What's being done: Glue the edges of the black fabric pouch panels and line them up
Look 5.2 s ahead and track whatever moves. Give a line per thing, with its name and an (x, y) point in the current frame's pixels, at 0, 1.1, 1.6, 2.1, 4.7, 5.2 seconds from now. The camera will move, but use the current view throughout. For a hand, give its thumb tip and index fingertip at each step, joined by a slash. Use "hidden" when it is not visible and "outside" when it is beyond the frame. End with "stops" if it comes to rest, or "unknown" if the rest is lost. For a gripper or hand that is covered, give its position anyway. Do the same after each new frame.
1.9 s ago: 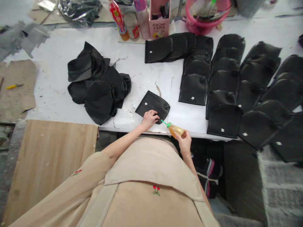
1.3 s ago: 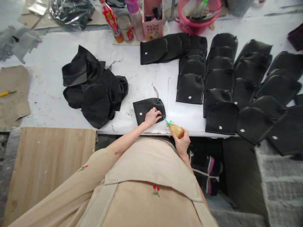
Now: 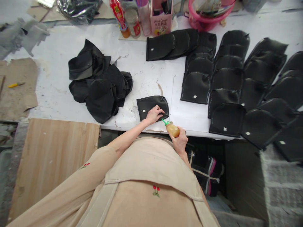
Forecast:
glue squeeze bottle with green nozzle: (172, 130) (160, 132) (155, 131) (167, 129) (186, 125) (184, 122)
black fabric pouch panel: (152, 108) (153, 110) (153, 110) (153, 109) (147, 48) (147, 48)
left hand: (162, 115)/(164, 114) (143, 115)/(141, 116) (143, 115)/(141, 116) (144, 113)/(140, 115) (131, 68)/(129, 65) (131, 88)/(128, 84)
right hand: (170, 131)/(176, 127) (158, 133)/(163, 128) (153, 133)/(157, 128) (171, 128)/(168, 127) (187, 124)/(186, 124) (187, 121)/(185, 120)

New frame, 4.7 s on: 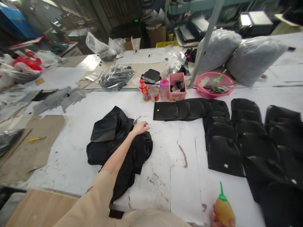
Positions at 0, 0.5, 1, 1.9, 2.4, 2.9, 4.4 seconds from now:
glue squeeze bottle with green nozzle: (224, 211) (222, 206) (221, 205) (217, 203) (210, 202) (191, 202) (231, 202)
black fabric pouch panel: (141, 150) (141, 150) (157, 158) (166, 178) (169, 180) (170, 170) (179, 197)
left hand: (150, 128)/(147, 125) (149, 150)/(147, 146) (151, 166)/(157, 162) (184, 211)/(183, 213) (177, 207)/(176, 189) (176, 192)/(176, 178) (187, 184)/(182, 175)
right hand: (227, 212)/(222, 204) (227, 210)/(220, 201) (227, 210)/(219, 199) (227, 210)/(215, 200) (219, 207)/(209, 197) (201, 207)/(191, 196) (241, 209)/(229, 196)

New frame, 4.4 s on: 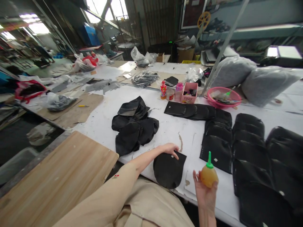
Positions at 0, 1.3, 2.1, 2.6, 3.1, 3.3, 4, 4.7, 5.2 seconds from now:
glue squeeze bottle with green nozzle: (209, 175) (181, 158) (180, 158) (180, 158) (193, 164) (201, 172) (194, 167) (193, 166) (193, 165)
black fabric pouch panel: (169, 168) (166, 161) (166, 161) (165, 162) (168, 162) stops
left hand: (178, 160)/(176, 153) (159, 167)/(158, 168) (169, 182)/(170, 178) (159, 174)/(159, 169) (152, 168)/(153, 166) (166, 163)/(170, 160) (177, 165)/(180, 157) stops
right hand: (215, 179)/(209, 172) (185, 158)/(182, 156) (184, 159)/(181, 157) (184, 159)/(181, 157) (196, 165)/(194, 163) (200, 174)/(205, 173) (191, 168)/(198, 165) (191, 165)/(195, 162) (191, 165)/(195, 162)

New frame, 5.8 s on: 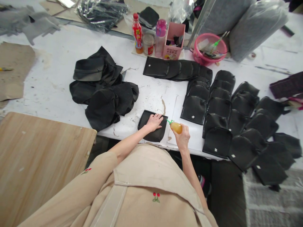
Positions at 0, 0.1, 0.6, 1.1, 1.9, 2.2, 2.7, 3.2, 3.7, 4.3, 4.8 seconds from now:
glue squeeze bottle with green nozzle: (176, 127) (176, 126) (175, 132) (174, 137) (174, 146) (173, 147) (172, 151) (171, 152) (171, 152) (182, 147) (179, 146)
left hand: (161, 126)/(163, 119) (161, 126)/(163, 119) (161, 126)/(163, 119) (161, 126)/(163, 119) (161, 126)/(163, 119) (160, 132)/(163, 123) (157, 139)/(161, 132) (156, 139)/(161, 132) (155, 139)/(161, 132) (165, 130)/(165, 124) (160, 128)/(161, 124)
right hand: (174, 127)/(178, 124) (174, 127)/(178, 123) (173, 132)/(178, 129) (173, 137)/(177, 134) (171, 147)/(176, 143) (171, 148)/(176, 144) (169, 152)/(175, 147) (169, 154)/(174, 149) (169, 155)/(174, 149) (179, 149)/(186, 145) (176, 148)/(183, 144)

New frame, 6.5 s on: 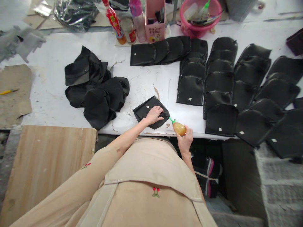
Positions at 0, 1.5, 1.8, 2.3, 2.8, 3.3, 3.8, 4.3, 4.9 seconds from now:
glue squeeze bottle with green nozzle: (179, 128) (173, 133) (172, 135) (167, 136) (167, 135) (179, 134) (184, 132) (184, 131) (180, 130)
left hand: (163, 118)/(163, 114) (157, 125)/(159, 114) (156, 124)/(159, 114) (156, 124)/(159, 114) (156, 123)/(159, 114) (160, 120)/(159, 111) (158, 116)/(156, 115) (156, 120)/(155, 116) (159, 121)/(156, 115)
right hand: (176, 129)/(183, 125) (171, 136)/(176, 130) (170, 137)/(175, 131) (165, 139)/(169, 132) (165, 137)/(169, 131) (178, 136)/(182, 133) (183, 135)/(187, 134) (183, 133)/(188, 132) (179, 133)/(185, 130)

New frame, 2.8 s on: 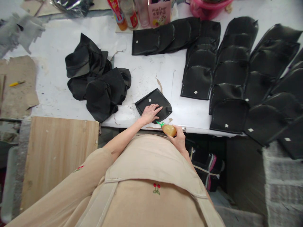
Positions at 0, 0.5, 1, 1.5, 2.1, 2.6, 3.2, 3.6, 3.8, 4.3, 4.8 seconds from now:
glue squeeze bottle with green nozzle: (169, 130) (181, 129) (186, 127) (187, 126) (182, 125) (178, 125) (177, 125) (177, 125) (175, 126) (172, 126) (168, 126)
left hand: (158, 118)/(162, 108) (162, 114)/(162, 105) (160, 111)/(159, 109) (158, 114)/(158, 110) (161, 115)/(158, 108) (161, 114)/(158, 108) (160, 117)/(159, 109) (160, 117)/(159, 108) (160, 119)/(159, 108) (159, 120)/(158, 109) (150, 116)/(150, 111)
right hand: (167, 132)/(171, 126) (180, 132)/(185, 128) (186, 130)/(190, 129) (186, 129)/(191, 128) (182, 128)/(188, 125) (176, 127)/(183, 123) (174, 127)/(182, 123) (174, 127)/(181, 123) (172, 128)/(179, 124) (170, 128)/(176, 123) (167, 129)/(172, 123)

